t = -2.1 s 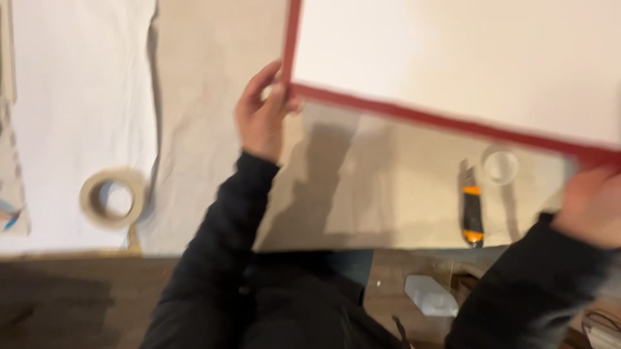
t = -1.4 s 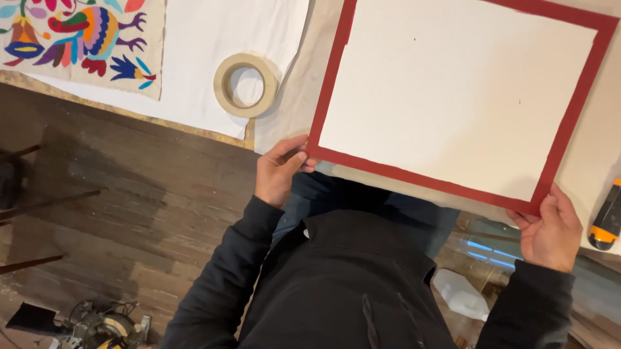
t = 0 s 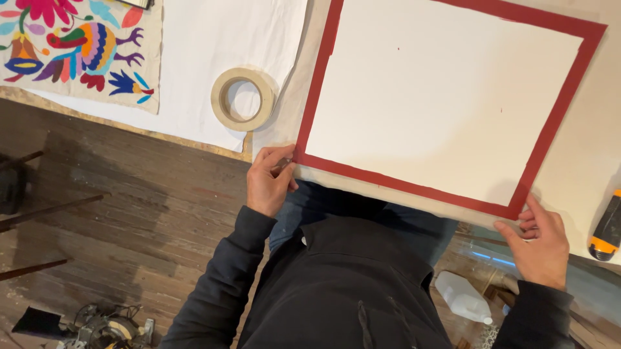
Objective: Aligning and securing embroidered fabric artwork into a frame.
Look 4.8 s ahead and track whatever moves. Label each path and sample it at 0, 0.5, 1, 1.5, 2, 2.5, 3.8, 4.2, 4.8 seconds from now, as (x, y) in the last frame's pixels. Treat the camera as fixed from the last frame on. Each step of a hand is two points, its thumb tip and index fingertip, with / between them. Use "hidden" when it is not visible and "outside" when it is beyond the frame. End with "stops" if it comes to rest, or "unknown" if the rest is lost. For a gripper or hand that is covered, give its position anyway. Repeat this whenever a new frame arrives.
small embroidery with light blue border: hidden hidden outside outside outside outside (455, 82) (474, 106) (592, 45)
left hand: (292, 165)/(295, 145) (293, 165)/(292, 143) (249, 140)/(249, 122) outside outside/(94, 2) outside (331, 72)/(354, 61) (372, 110)/(377, 91) (376, 91)/(374, 65)
right hand: (499, 224)/(527, 196) (502, 222)/(526, 199) (511, 220)/(535, 199) (525, 227)/(549, 209) (522, 235)/(544, 214) (518, 240)/(541, 220) (538, 126)/(530, 103) (567, 152)/(540, 132) (581, 131)/(590, 112)

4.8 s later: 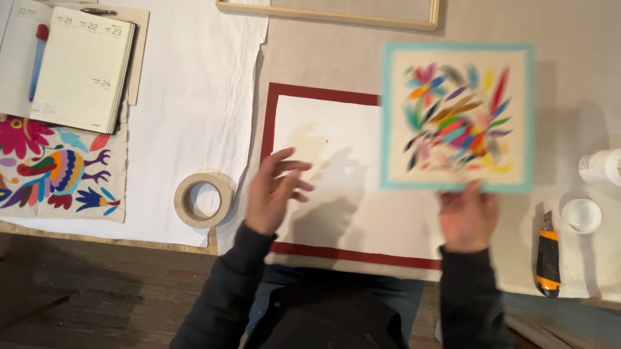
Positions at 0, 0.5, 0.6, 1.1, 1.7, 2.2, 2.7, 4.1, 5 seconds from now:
small embroidery with light blue border: (456, 116) (541, 24) (502, 41) stops
cloth embroidered with birds and a pink flower: (56, 167) (56, 167) (56, 167) (56, 167) (56, 167) (56, 167) (56, 167) (63, 178) (43, 256)
open planner on cardboard sheets: (53, 66) (53, 66) (53, 66) (53, 66) (53, 66) (53, 66) (49, 90) (64, 96) (41, 94)
left hand: (296, 175)/(294, 152) (216, 198)/(216, 186) (211, 198)/(211, 187) (191, 199)/(191, 188) (66, 156)/(64, 147) outside outside outside outside
right hand: (475, 181)/(478, 163) (577, 83)/(555, 74) (537, 98)/(526, 99) (519, 106)/(514, 104) (198, 148)/(195, 141) (185, 141)/(184, 134) (181, 136)/(179, 131) (105, 213)/(125, 210) (74, 272)/(90, 258)

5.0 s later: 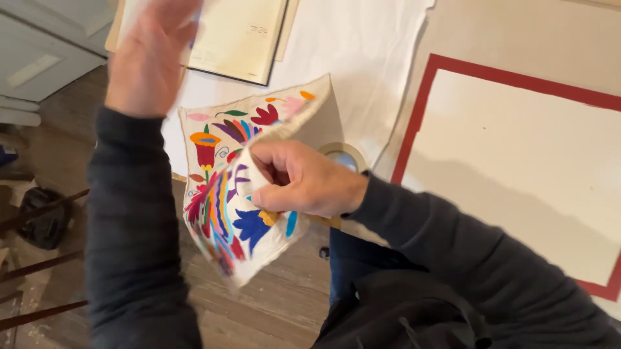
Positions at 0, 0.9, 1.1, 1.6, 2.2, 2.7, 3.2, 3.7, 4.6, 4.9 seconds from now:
cloth embroidered with birds and a pink flower: (243, 179) (483, 198) (562, 276) (541, 197) (507, 171) (511, 176) (534, 183) stops
left hand: (149, 26)/outside (298, 189)/(296, 173) (300, 238)/(308, 228) (411, 69)/(412, 52) (398, 81)/(394, 53) (394, 82)/(386, 55) (361, 112)/(354, 90) (355, 174)/(349, 156) (368, 164)/(366, 154) (370, 195)/(365, 187)
right hand: (254, 203)/(265, 193) outside outside outside outside outside outside outside outside (615, 265)/(619, 258)

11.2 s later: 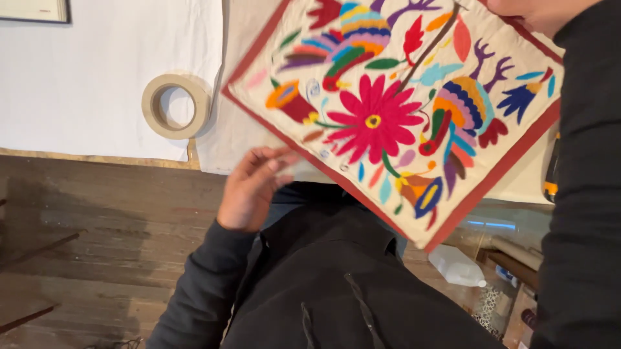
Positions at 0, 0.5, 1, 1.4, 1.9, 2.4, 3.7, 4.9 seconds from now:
white board with red border: (403, 97) (441, 37) (412, 73) (372, 92) (373, 80) stops
cloth embroidered with birds and a pink flower: (403, 97) (439, 36) (412, 70) (371, 93) (363, 83) (363, 95) (355, 91) (359, 87)
left hand: (274, 164)/(276, 154) (218, 144)/(251, 128) (282, 131)/(271, 95) (256, 83)/(258, 52) (246, 66)/(242, 42) (270, 50)/(268, 8) (449, 156)/(473, 137) (462, 166)/(462, 160)

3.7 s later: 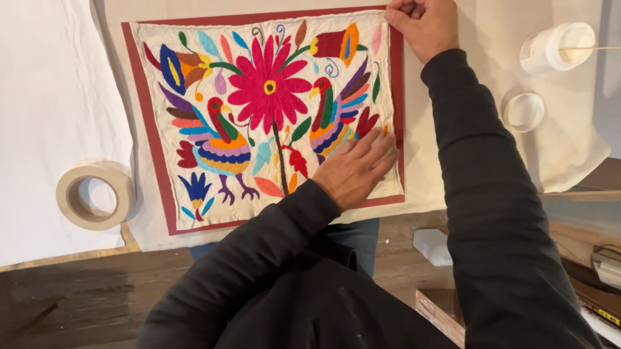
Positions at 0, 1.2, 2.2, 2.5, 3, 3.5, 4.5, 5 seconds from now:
cloth embroidered with birds and a pink flower: (274, 118) (273, 116) (271, 115) (271, 115) (271, 115) (284, 109) (276, 112) (289, 118)
left hand: (378, 167)/(396, 144) (397, 170)/(396, 164) (159, 189)/(154, 187) (161, 188)/(155, 185) (165, 136)/(157, 135) (181, 88)/(170, 95) (162, 91)/(156, 100) (164, 93)/(159, 100)
right hand: (390, 11)/(396, 10) (390, 10)/(399, 16) (415, 51)/(425, 48) (427, 57)/(432, 54) (420, 55)/(432, 57) (414, 64)/(427, 69) (406, 67)/(418, 68) (409, 67)/(420, 71)

